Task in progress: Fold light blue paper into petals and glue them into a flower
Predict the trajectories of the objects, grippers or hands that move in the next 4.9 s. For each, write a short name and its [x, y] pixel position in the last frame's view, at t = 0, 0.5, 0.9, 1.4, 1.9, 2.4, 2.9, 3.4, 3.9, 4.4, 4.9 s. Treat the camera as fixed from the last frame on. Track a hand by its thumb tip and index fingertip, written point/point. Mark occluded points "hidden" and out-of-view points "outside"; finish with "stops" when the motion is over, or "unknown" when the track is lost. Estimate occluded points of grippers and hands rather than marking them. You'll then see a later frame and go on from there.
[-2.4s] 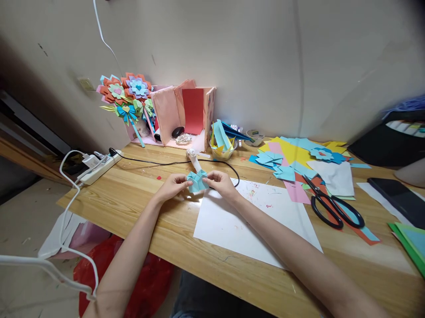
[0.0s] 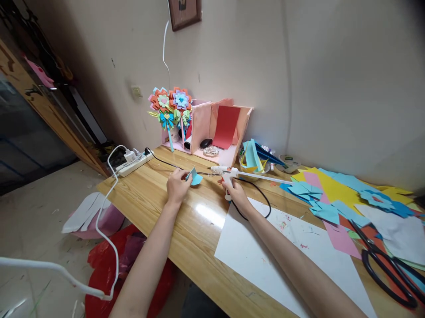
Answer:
white hot glue gun: [226, 175] [221, 186] [221, 187] [220, 186] [221, 185] [227, 181] [216, 170] [221, 171] stops
folded light blue paper petal: [195, 178] [197, 178] [197, 178] [197, 178] [198, 179] [199, 179] [210, 186] [285, 209] [293, 218] [288, 219] [290, 222]
left hand: [191, 175]/[192, 174] [192, 175]/[193, 174] [192, 175]/[193, 173] [193, 176]/[194, 174] [194, 176]/[194, 175] [194, 177]/[195, 176] [206, 184]/[204, 183] [282, 205]/[271, 202] [292, 220]/[281, 216] [302, 232]/[287, 227] [297, 232]/[288, 224]
right hand: [223, 182]/[221, 185] [220, 194]/[219, 198] [220, 195]/[220, 199] [219, 195]/[219, 199] [221, 194]/[217, 196] [224, 188]/[222, 190] [214, 176]/[214, 174] [303, 221]/[290, 216] [308, 226]/[302, 227] [302, 227]/[299, 231] [307, 225]/[300, 228]

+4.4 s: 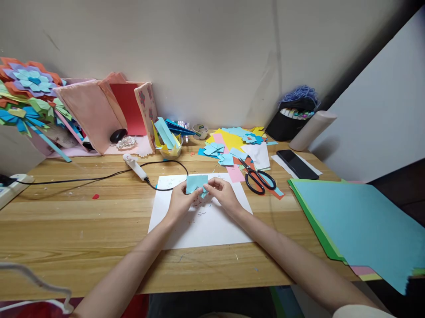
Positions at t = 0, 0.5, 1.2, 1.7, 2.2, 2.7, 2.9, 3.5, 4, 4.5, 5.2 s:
folded light blue paper petal: [197, 184] [199, 185] [202, 180] [196, 178] [200, 183] [201, 188] [201, 188] [202, 181] [199, 186] [201, 191] [199, 191]
left hand: [205, 189]/[199, 190] [204, 190]/[201, 186] [194, 179]/[199, 185] [191, 179]/[189, 187] [204, 191]/[191, 170] [201, 194]/[202, 179] [199, 192]/[202, 179] [192, 179]/[191, 177] [198, 184]/[198, 187] [205, 193]/[203, 193] [204, 192]/[202, 195]
right hand: [204, 186]/[206, 188] [208, 181]/[207, 186] [216, 184]/[207, 180] [217, 187]/[204, 167] [208, 189]/[206, 169] [204, 194]/[199, 178] [204, 193]/[200, 178] [213, 183]/[208, 178] [212, 184]/[207, 177] [203, 190]/[204, 190] [205, 186]/[205, 191]

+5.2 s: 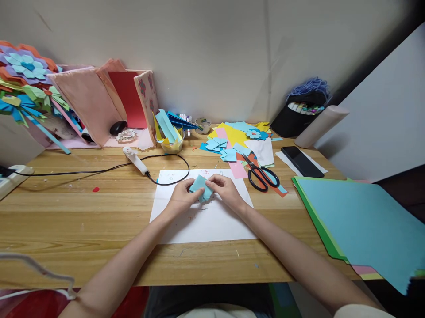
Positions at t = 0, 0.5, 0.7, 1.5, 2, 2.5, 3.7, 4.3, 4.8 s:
folded light blue paper petal: [201, 187] [198, 175] [197, 175] [193, 182] [195, 188] [199, 205] [199, 205] [199, 205] [201, 201]
light blue paper flower: [216, 144] [216, 144] [216, 144] [216, 144] [213, 144] [199, 168] [206, 191] [207, 194] [188, 175]
left hand: [205, 188]/[203, 190] [201, 179]/[204, 184] [201, 181]/[201, 181] [199, 180]/[196, 183] [202, 185]/[200, 185] [193, 173]/[194, 172] [206, 191]/[205, 192] [207, 191]/[203, 193] [187, 172]/[185, 173]
right hand: [206, 181]/[207, 187] [211, 187]/[202, 182] [215, 177]/[209, 169] [218, 145]/[220, 137] [212, 147]/[217, 138] unknown

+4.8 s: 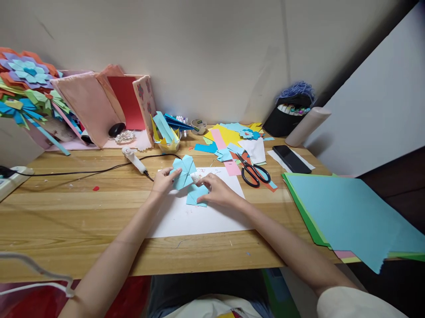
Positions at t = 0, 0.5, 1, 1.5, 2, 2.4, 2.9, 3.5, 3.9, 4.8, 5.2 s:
folded light blue paper petal: [197, 196] [205, 177] [208, 177] [208, 176] [207, 174] [206, 174] [207, 175] [209, 180] [208, 183] hidden hidden
light blue paper flower: [184, 171] [188, 175] [191, 177] [193, 178] [195, 179] [195, 178] [197, 178] [201, 190] [199, 195] [181, 173] [182, 173]
folded light blue paper petal: [224, 155] [224, 155] [224, 155] [224, 155] [224, 155] [224, 155] [224, 155] [224, 155] [224, 155] [219, 156] [212, 175]
left hand: [184, 170]/[182, 172] [186, 172]/[184, 176] [189, 174]/[186, 178] [192, 175]/[187, 182] [193, 176]/[189, 182] [193, 177]/[189, 183] [194, 176]/[188, 183] [202, 186]/[200, 187] [202, 190]/[200, 190] [182, 170]/[179, 171] [182, 170]/[179, 171]
right hand: [198, 202]/[198, 188] [209, 174]/[213, 176] [209, 173]/[213, 176] [210, 171]/[214, 175] [210, 170]/[214, 174] [209, 171]/[214, 175] [210, 170]/[216, 175] [205, 179]/[210, 176] [202, 183]/[206, 180] [222, 160]/[222, 157] [220, 179]/[215, 170]

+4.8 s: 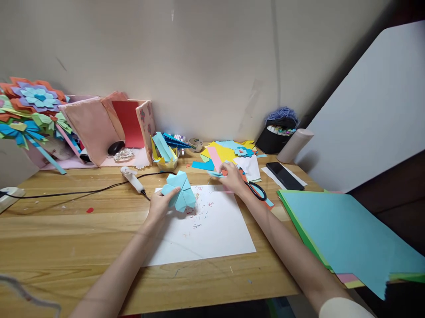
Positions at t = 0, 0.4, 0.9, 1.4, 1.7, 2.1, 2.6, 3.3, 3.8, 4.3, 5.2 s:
light blue paper flower: [179, 191] [180, 191] [178, 189] [180, 188] [180, 189] [181, 189] [181, 190] [182, 190] [183, 192] [201, 176] [199, 180]
folded light blue paper petal: [216, 174] [210, 193] [207, 188] [204, 195] [204, 196] [206, 195] [207, 197] [207, 196] [208, 192] [233, 171] [151, 208]
left hand: [181, 188]/[177, 190] [180, 188]/[177, 189] [178, 187]/[174, 188] [179, 188]/[176, 188] [180, 188]/[177, 189] [181, 189]/[178, 190] [182, 189]/[178, 191] [182, 189]/[178, 191] [185, 190]/[181, 192] [204, 174]/[197, 171] [148, 209]/[150, 195]
right hand: [220, 177]/[219, 175] [218, 197]/[212, 188] [214, 191]/[211, 190] [217, 200]/[209, 204] [215, 202]/[212, 205] [215, 200]/[213, 207] [216, 201]/[213, 205] [215, 199]/[214, 201] [219, 196]/[216, 199] [235, 179]/[238, 178] [177, 195]/[171, 190]

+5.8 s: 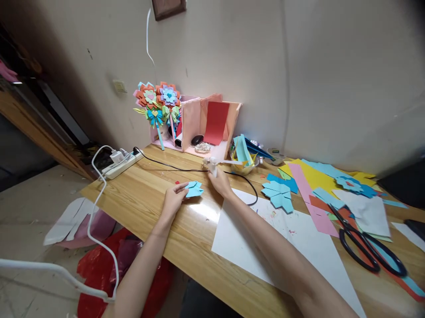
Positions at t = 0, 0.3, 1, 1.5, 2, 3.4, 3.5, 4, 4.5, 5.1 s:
white hot glue gun: [212, 165] [222, 185] [217, 190] [216, 188] [219, 188] [207, 168] stops
folded light blue paper petal: [193, 189] [192, 189] [193, 190] [193, 190] [191, 189] [259, 197] [257, 197] [254, 201] stops
left hand: [192, 189]/[190, 183] [189, 190]/[187, 183] [190, 192]/[189, 184] [191, 192]/[189, 184] [189, 191]/[187, 183] [257, 194]/[250, 187] [256, 194]/[247, 187] [252, 198]/[247, 190] [251, 200]/[247, 191] [254, 202]/[252, 199]
right hand: [210, 173]/[209, 173] [222, 193]/[221, 204] [214, 192]/[211, 197] [212, 192]/[213, 198] [216, 191]/[212, 196] [262, 195]/[260, 197] [259, 196]/[257, 197] [254, 199]/[254, 200] [256, 202]/[255, 203] [256, 202]/[258, 205]

